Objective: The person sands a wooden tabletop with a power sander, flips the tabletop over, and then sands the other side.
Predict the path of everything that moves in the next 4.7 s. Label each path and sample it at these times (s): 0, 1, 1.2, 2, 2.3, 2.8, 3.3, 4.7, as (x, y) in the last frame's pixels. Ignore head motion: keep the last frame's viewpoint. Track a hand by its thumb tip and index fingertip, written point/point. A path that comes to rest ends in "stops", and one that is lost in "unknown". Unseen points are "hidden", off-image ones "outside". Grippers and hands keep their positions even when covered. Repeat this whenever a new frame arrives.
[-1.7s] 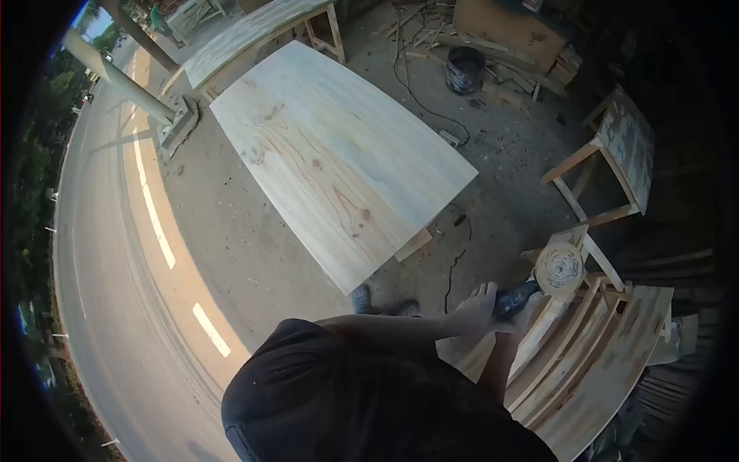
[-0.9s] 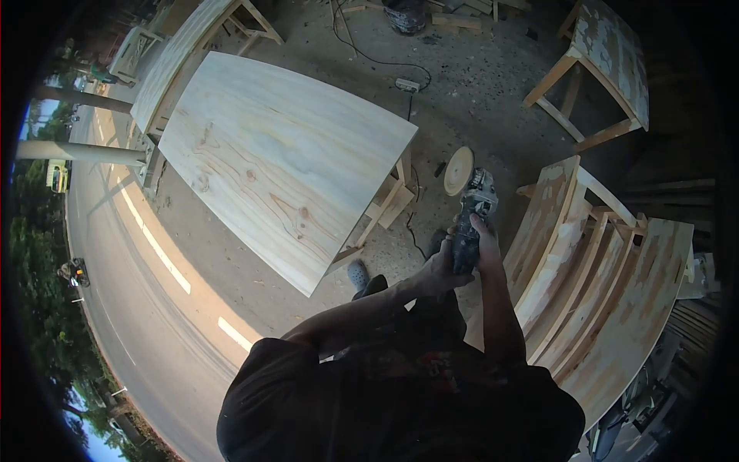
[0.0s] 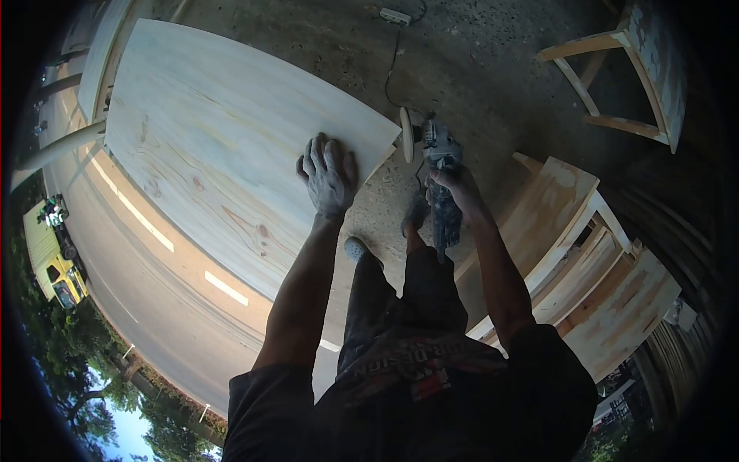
corded angle grinder with sanding disc: (441, 171) (439, 168) (440, 166) (443, 176) (439, 180) (450, 178) (442, 180) (414, 189)
right hand: (434, 171)/(432, 173) (429, 177)/(427, 174) (430, 176)/(429, 173) (433, 179)/(432, 173) (428, 184)/(428, 179) (441, 179)/(439, 175) (432, 181)/(432, 181) (406, 182)/(401, 183)

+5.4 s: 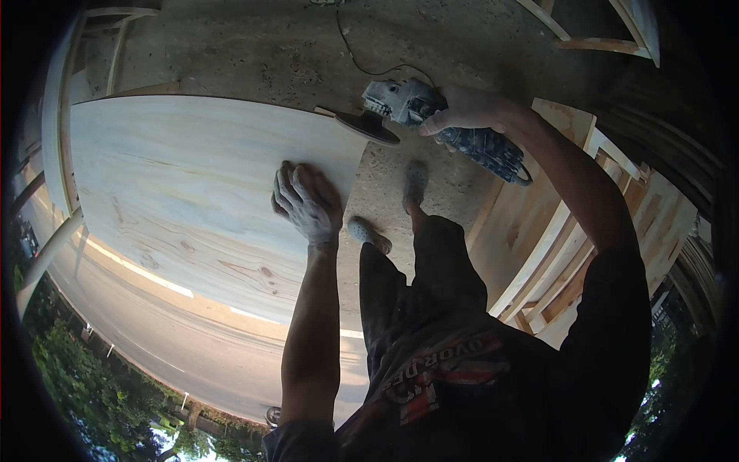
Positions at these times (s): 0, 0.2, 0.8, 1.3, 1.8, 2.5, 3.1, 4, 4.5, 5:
corded angle grinder with sanding disc: (436, 117) (438, 123) (409, 231) (407, 359) (341, 356) (303, 350) (304, 349) (323, 354) (303, 352) (288, 346)
left hand: (318, 175)/(299, 163) (318, 175)/(298, 164) (321, 175)/(304, 164) (323, 266)/(327, 260) (319, 311)/(322, 307) stops
right hand: (420, 135)/(425, 123) (422, 143)/(429, 130) (405, 220)/(396, 217) (397, 363)/(406, 349) (335, 357)/(339, 350) (298, 349)/(299, 343) (295, 348)/(296, 345) (315, 356)/(324, 346) (296, 351)/(298, 345) (287, 346)/(287, 338)

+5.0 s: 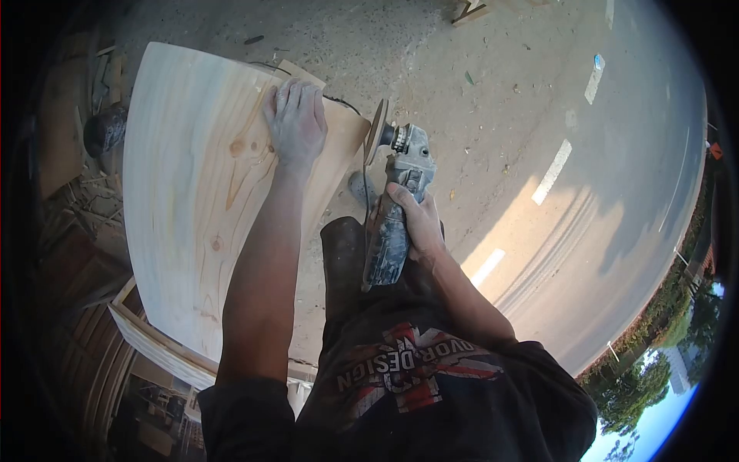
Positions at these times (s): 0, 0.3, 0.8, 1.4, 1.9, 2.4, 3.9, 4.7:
corded angle grinder with sanding disc: (401, 191) (433, 165) (444, 128) (398, 197) (505, 159) outside (34, 164) (111, 307)
left hand: (318, 93)/(316, 88) (318, 92)/(315, 87) (318, 94)/(316, 88) (318, 93)/(317, 89) (318, 95)/(315, 88) (374, 123)/(353, 98) (95, 89)/(100, 96) (147, 316)/(153, 320)
right hand: (389, 188)/(388, 186) (420, 166)/(419, 170) (425, 139)/(430, 130) (384, 190)/(385, 191) (499, 149)/(491, 156) outside (30, 171)/(36, 172) (113, 312)/(115, 305)

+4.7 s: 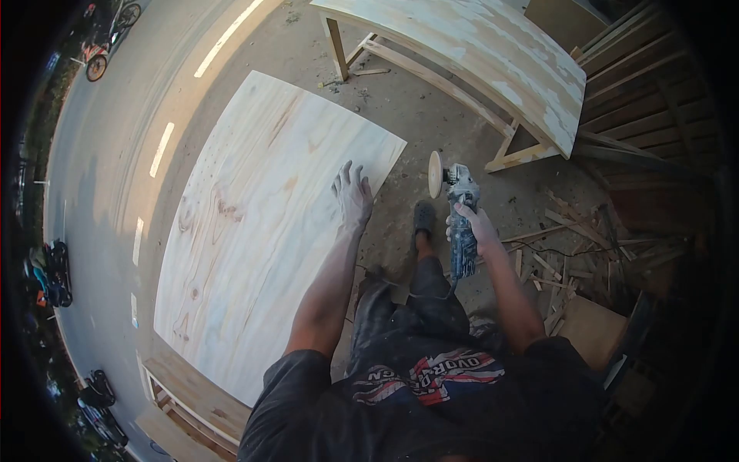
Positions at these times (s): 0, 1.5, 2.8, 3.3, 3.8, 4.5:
corded angle grinder with sanding disc: (462, 210) (438, 169) (449, 142) (436, 173) (439, 170) (451, 132)
left hand: (366, 181)/(361, 169) (372, 172)/(366, 157) stops
right hand: (457, 204)/(453, 209) (433, 175)/(432, 177) (441, 147)/(443, 149) (429, 172)/(429, 177) (434, 163)/(430, 174) (440, 136)/(445, 140)

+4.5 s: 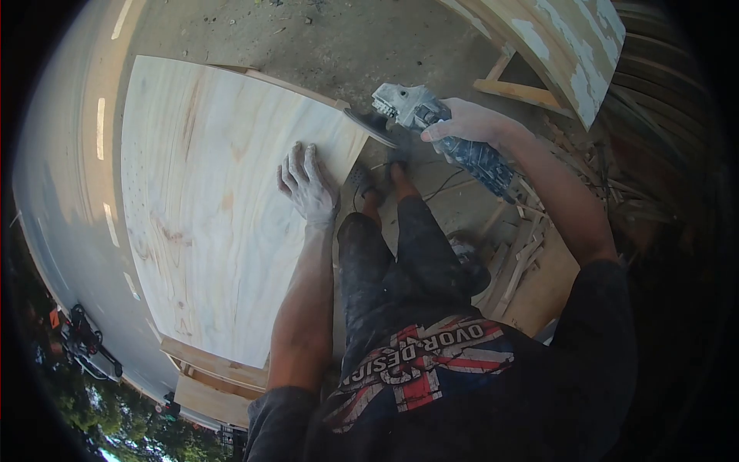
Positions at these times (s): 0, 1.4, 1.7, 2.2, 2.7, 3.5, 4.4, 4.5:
corded angle grinder with sanding disc: (442, 127) (412, 2) outside (158, 5) (153, 10) (156, 10) (158, 3) (147, 3)
left hand: (319, 163)/(311, 145) (313, 159)/(298, 143) (196, 68)/(176, 79) (201, 65)/(174, 78) (203, 65)/(176, 76) (207, 64)/(179, 76) (199, 65)/(172, 78) (200, 65)/(174, 78)
right hand: (425, 139)/(431, 135) outside/(397, 9) outside (149, 16)/(163, 13) (148, 18)/(162, 16) (150, 20)/(166, 17) (150, 13)/(164, 12) (137, 13)/(155, 11)

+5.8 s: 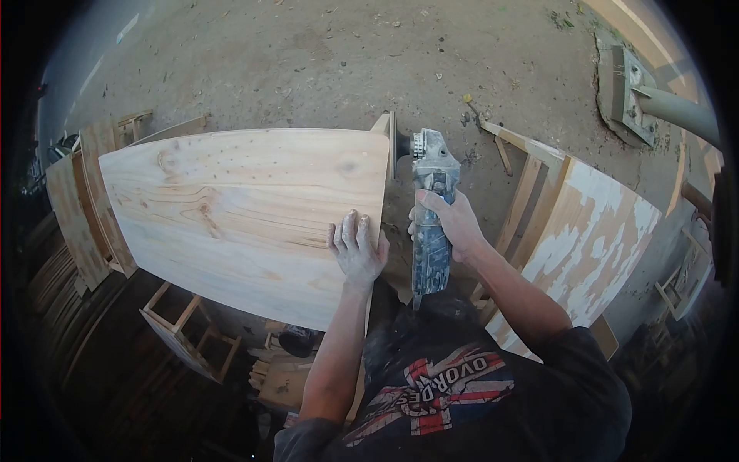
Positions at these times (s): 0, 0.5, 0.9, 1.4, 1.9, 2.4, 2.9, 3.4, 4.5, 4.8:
corded angle grinder with sanding disc: (433, 199) (462, 144) (446, 107) (439, 211) (472, 356) (277, 381) (295, 347) (254, 330) (157, 288) (143, 280)
left hand: (381, 232)/(365, 216) (379, 231)/(363, 215) (380, 232)/(363, 216) (380, 235)/(364, 218) (376, 370)/(375, 359) (337, 375)/(339, 374) (327, 388)/(333, 382) (298, 380)/(301, 371) (190, 346)/(188, 336) (173, 334)/(173, 325)
right hand: (418, 194)/(420, 193) (444, 144)/(450, 146) (431, 129)/(449, 124) (424, 191)/(419, 202) (483, 356)/(462, 335) (278, 387)/(273, 368) (302, 348)/(283, 342) (259, 333)/(245, 326) (158, 289)/(154, 286) (143, 280)/(140, 278)

